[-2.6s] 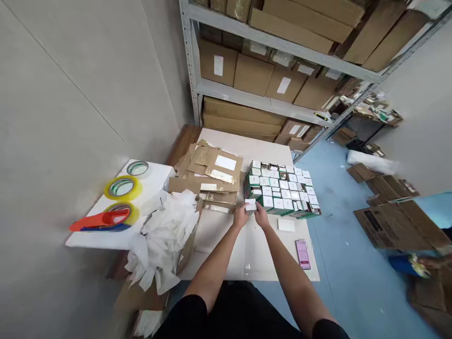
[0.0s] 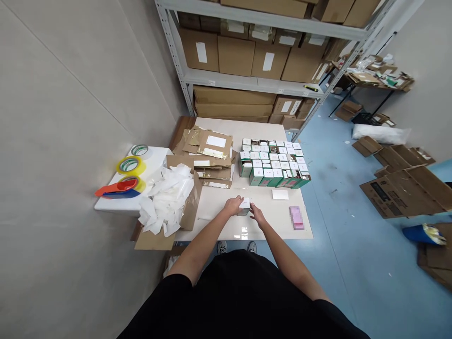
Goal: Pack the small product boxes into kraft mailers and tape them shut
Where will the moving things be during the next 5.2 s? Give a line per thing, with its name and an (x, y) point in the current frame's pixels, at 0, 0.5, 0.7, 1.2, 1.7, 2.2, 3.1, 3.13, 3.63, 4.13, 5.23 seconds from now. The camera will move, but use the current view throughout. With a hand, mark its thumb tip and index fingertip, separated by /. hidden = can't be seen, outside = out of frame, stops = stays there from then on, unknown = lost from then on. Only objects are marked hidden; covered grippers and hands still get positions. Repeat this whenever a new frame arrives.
pink tumbler with silver lid: hidden hidden hidden (242, 206) (242, 205) (241, 206) (241, 208) (241, 207) (249, 192) (250, 190) (249, 189)
left hand: (243, 210)/(245, 201) (240, 198)/(234, 193) (242, 199)/(240, 200) (240, 209)/(239, 200) (242, 213)/(238, 194) (237, 214)/(240, 198) (241, 216)/(238, 203) (241, 216)/(239, 203) unknown
right hand: (252, 203)/(248, 203) (249, 208)/(247, 205) (247, 208)/(246, 205) (246, 207)/(247, 205) (248, 205)/(248, 207) (250, 206)/(250, 199) (239, 212)/(243, 206) (240, 211)/(244, 205) (250, 192)/(254, 185) (251, 183)/(256, 179) (253, 200)/(256, 175)

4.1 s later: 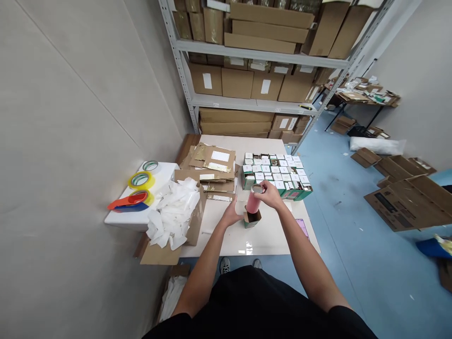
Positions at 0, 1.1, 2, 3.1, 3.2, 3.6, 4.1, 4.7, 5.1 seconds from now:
left hand: (248, 216)/(238, 193) (257, 187)/(247, 170) (251, 185)/(239, 172) (252, 186)/(242, 171) (252, 185)/(241, 171) (253, 186)/(243, 171) (253, 188)/(247, 175) (254, 184)/(252, 184) (260, 193)/(254, 190)
right hand: (255, 193)/(260, 189) (258, 209)/(259, 186) (252, 211)/(258, 188) (252, 210)/(263, 185) (252, 210)/(262, 185) (252, 211)/(263, 185) (254, 212)/(265, 187) (258, 217)/(262, 191) (261, 218)/(261, 197)

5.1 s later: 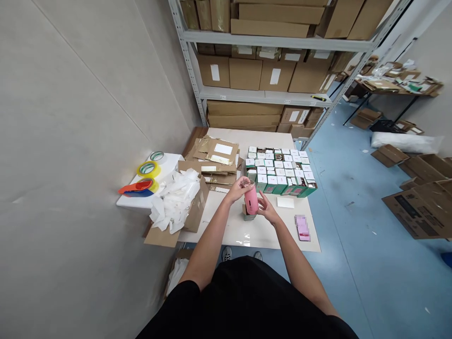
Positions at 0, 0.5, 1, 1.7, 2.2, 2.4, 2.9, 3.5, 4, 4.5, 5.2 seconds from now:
small green and white product box: (248, 215) (250, 215) (251, 210) (248, 211) (248, 212) (247, 211) (247, 210) (249, 210) (237, 198) stops
left hand: (254, 187)/(250, 184) (254, 199)/(248, 196) (252, 211)/(249, 211) (246, 210)/(244, 204) (245, 215)/(248, 208) (244, 216)/(248, 209) (245, 215)/(248, 209) (245, 213)/(247, 207) (235, 200)/(235, 195) (232, 200)/(234, 193) (233, 202)/(230, 192)
right hand: (256, 212)/(258, 191) (257, 210)/(257, 211) (255, 211)/(256, 214) (254, 211)/(255, 211) (252, 214)/(254, 208) (252, 214)/(251, 211) (252, 214)/(250, 212) (251, 213)/(254, 209) (240, 198)/(240, 197) (246, 200)/(247, 196) (260, 202)/(258, 194)

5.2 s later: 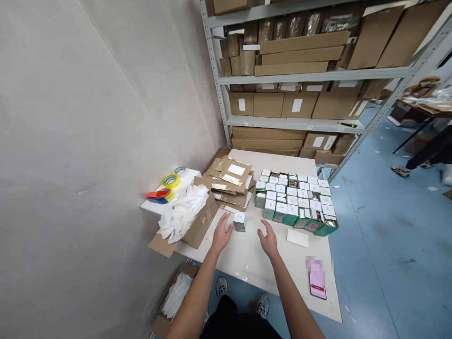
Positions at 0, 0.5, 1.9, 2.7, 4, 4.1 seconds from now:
orange and blue tape dispenser: (160, 196) (160, 196) (162, 201) (243, 233) (291, 264) (290, 263)
left hand: (231, 225)/(231, 214) (203, 215)/(204, 204) (127, 208)/(133, 203) (232, 211)/(236, 213) (245, 231)/(247, 223) (244, 228)/(246, 219)
right hand: (260, 231)/(260, 221) (225, 212)/(226, 203) (160, 209)/(164, 205) (241, 242)/(244, 240) (288, 264)/(291, 263) (289, 256)/(292, 252)

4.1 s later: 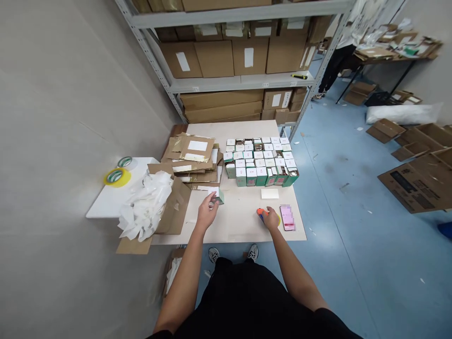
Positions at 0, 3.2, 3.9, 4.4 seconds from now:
left hand: (217, 202)/(218, 193) (174, 155)/(175, 153) (176, 147)/(176, 144) (172, 143)/(174, 141)
right hand: (264, 211)/(266, 207) (212, 162)/(214, 161) (211, 155)/(219, 150) (221, 147)/(229, 144)

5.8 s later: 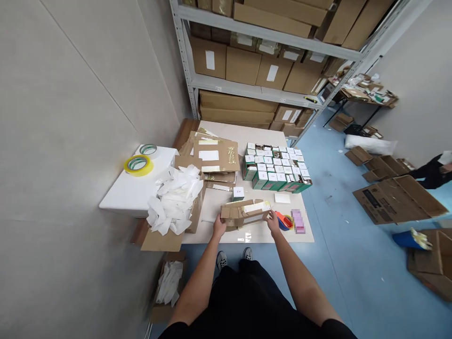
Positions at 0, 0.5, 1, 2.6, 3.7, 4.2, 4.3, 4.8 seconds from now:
orange and blue tape dispenser: (284, 221) (284, 221) (284, 221) (284, 221) (284, 221) (284, 221) (278, 216) (272, 220)
kraft mailer box with white label: (246, 212) (251, 215) (256, 216) stops
left hand: (229, 220)/(225, 214) (237, 222)/(233, 209) (243, 218)/(238, 208) (250, 213)/(246, 210) (255, 221)/(252, 210) (255, 221)/(249, 212) (254, 221)/(248, 211) (258, 224)/(247, 212)

